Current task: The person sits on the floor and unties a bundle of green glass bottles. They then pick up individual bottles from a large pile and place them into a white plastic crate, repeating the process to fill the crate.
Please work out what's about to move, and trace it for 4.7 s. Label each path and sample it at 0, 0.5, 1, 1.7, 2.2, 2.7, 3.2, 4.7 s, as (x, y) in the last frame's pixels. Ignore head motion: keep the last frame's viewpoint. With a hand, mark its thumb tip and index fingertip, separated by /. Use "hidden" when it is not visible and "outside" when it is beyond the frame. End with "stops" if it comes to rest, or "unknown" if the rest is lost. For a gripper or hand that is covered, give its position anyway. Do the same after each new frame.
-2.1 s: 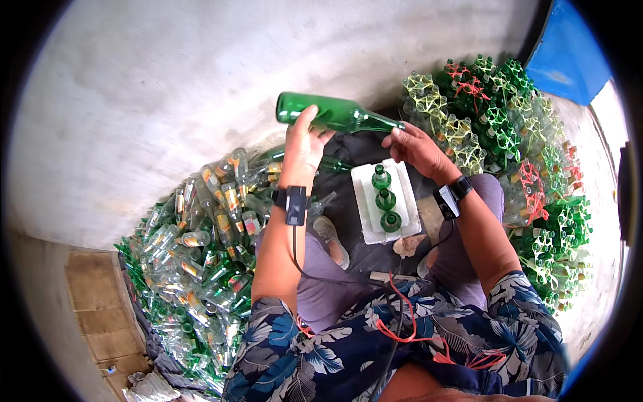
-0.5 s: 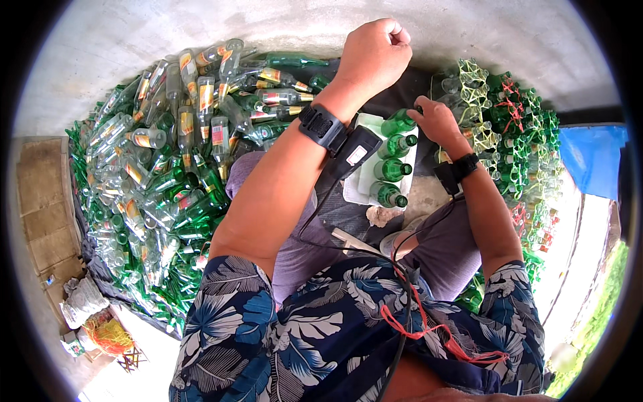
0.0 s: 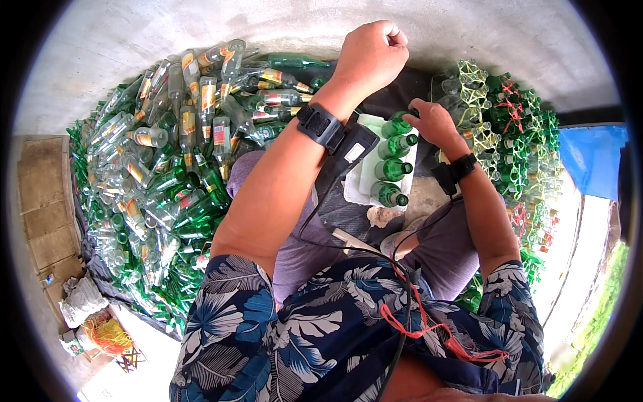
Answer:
left hand: (400, 49)/(398, 48) (399, 50)/(397, 48) (391, 47)/(391, 45) (381, 93)/(379, 82) (337, 119)/(339, 121) (353, 114)/(353, 120) (365, 113)/(363, 115) (328, 86)/(330, 84)
right hand: (406, 118)/(414, 110) (407, 120)/(415, 111) (409, 120)/(416, 108) (422, 132)/(422, 115) (433, 137)/(434, 123) (448, 143)/(448, 132) (451, 145)/(452, 134) (452, 139)/(454, 127)

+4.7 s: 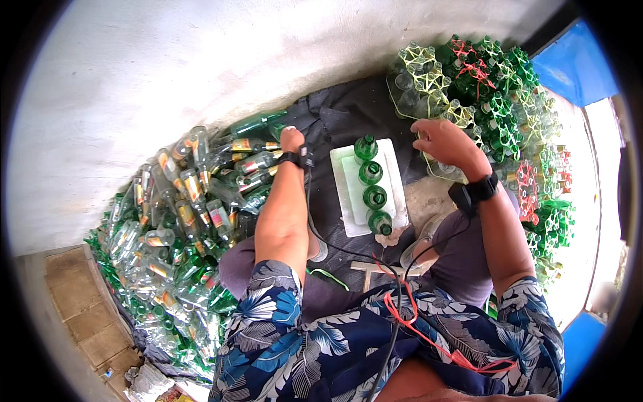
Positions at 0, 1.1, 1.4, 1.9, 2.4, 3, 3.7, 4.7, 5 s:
green glass bottle: (279, 132) (353, 219) (359, 218) (359, 216) (358, 216) (358, 207) stops
left hand: (298, 132)/(300, 129) (350, 205)/(344, 206) (353, 208)/(351, 209) (366, 204)/(356, 202) (362, 208)/(357, 202) (342, 201)/(340, 191) (152, 223)/(152, 227) (275, 267)/(276, 266) (235, 259)/(244, 258)
right hand: (420, 145)/(419, 131) (406, 206)/(407, 195) (402, 208)/(402, 198) (399, 213)/(398, 202) (398, 214)/(397, 203) (399, 214)/(398, 203) (402, 210)/(402, 199) (428, 191)/(426, 180) (434, 191)/(432, 181)

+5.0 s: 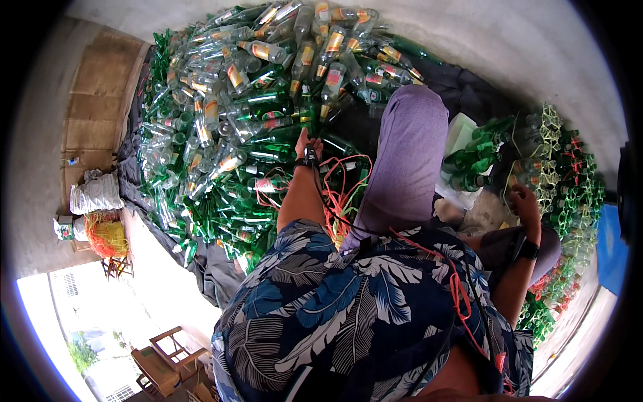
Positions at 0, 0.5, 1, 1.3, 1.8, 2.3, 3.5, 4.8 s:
green glass bottle: (281, 141) (288, 135) (297, 92) outside (476, 36) (489, 91) (464, 128) (470, 146)
left hand: (305, 127)/(308, 135) (301, 119)/(305, 123) (315, 90)/(316, 87) outside (479, 33)/(469, 20) (491, 104)/(484, 81) (470, 135)/(464, 115) (477, 139)/(478, 129)
right hand: (513, 194)/(513, 189) (510, 195)/(510, 191) (508, 189)/(507, 185) (508, 191)/(509, 186) (506, 191)/(507, 186) (503, 187)/(506, 182) stops

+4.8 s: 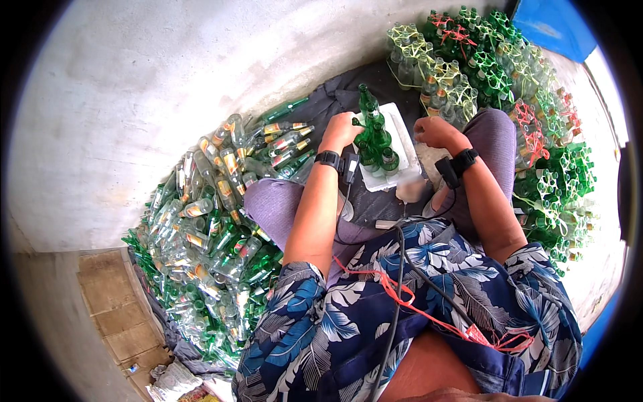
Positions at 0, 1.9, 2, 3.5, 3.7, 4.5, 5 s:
bunch of red plastic strings: (305, 283) (305, 283) (305, 283) (324, 308) (309, 304) (321, 307) (325, 306)
left hand: (363, 129)/(358, 121) (259, 254)/(261, 253) (284, 266)/(282, 265) (335, 290)/(335, 291) (291, 274)/(287, 272) (357, 299)/(356, 298) (312, 286)/(311, 286)
right hand: (418, 138)/(417, 131) (426, 127)/(424, 123) (424, 128)/(422, 122) (429, 128)/(425, 123) (430, 129)/(427, 124) (422, 134)/(421, 129) (425, 133)/(423, 129)

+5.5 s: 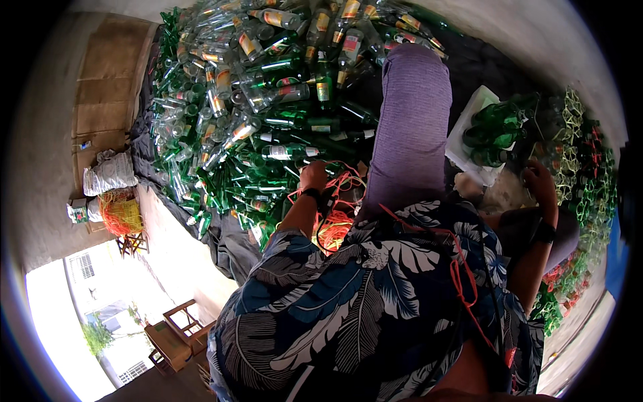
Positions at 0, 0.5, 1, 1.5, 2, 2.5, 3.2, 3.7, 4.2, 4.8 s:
green glass bottle with white neck label: (291, 152) (291, 152) (291, 152) (298, 153) (314, 82) (518, 35) (511, 92) (501, 100) stops
left hand: (325, 168)/(323, 169) (338, 169)/(339, 165) (315, 152)/(316, 147) (303, 140)/(295, 135) (302, 57)/(291, 63) (505, 12)/(503, 12) (513, 83)/(509, 84) (510, 96)/(507, 93) (538, 94)/(536, 92) (557, 132)/(557, 137)
right hand: (526, 171)/(526, 166) (526, 171)/(526, 166) (523, 171)/(522, 167) (523, 169)/(523, 165) (540, 160)/(539, 153) (560, 153)/(556, 151) (552, 153)/(553, 151) (548, 156)/(549, 153) (551, 143)/(546, 142) (556, 135)/(548, 136)

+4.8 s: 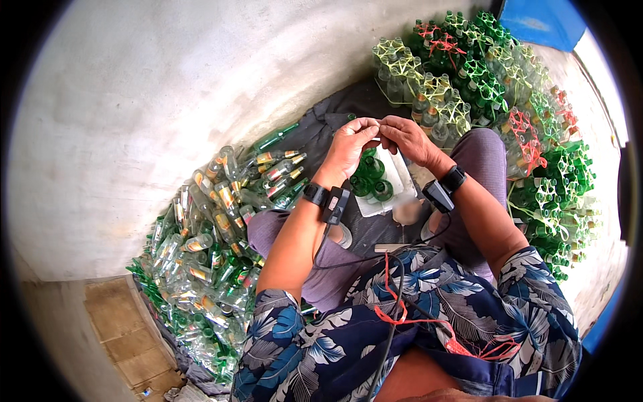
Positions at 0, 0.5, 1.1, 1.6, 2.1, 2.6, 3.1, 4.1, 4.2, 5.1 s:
left hand: (377, 126)/(382, 127) (379, 122)/(384, 123) (380, 122)/(386, 124) (343, 110)/(338, 113) (233, 128)/(233, 118) (240, 250)/(241, 251) (344, 290)/(339, 290) (294, 290)/(290, 292) (295, 288)/(290, 291) (294, 277)/(290, 281)
right hand: (382, 126)/(380, 136) (389, 122)/(383, 132) (388, 122)/(379, 130) (385, 117)/(381, 123) (417, 98)/(413, 101) (422, 95)/(418, 97) (425, 94)/(420, 94) (418, 106)/(417, 108) (418, 107)/(418, 110) (412, 109)/(410, 111)

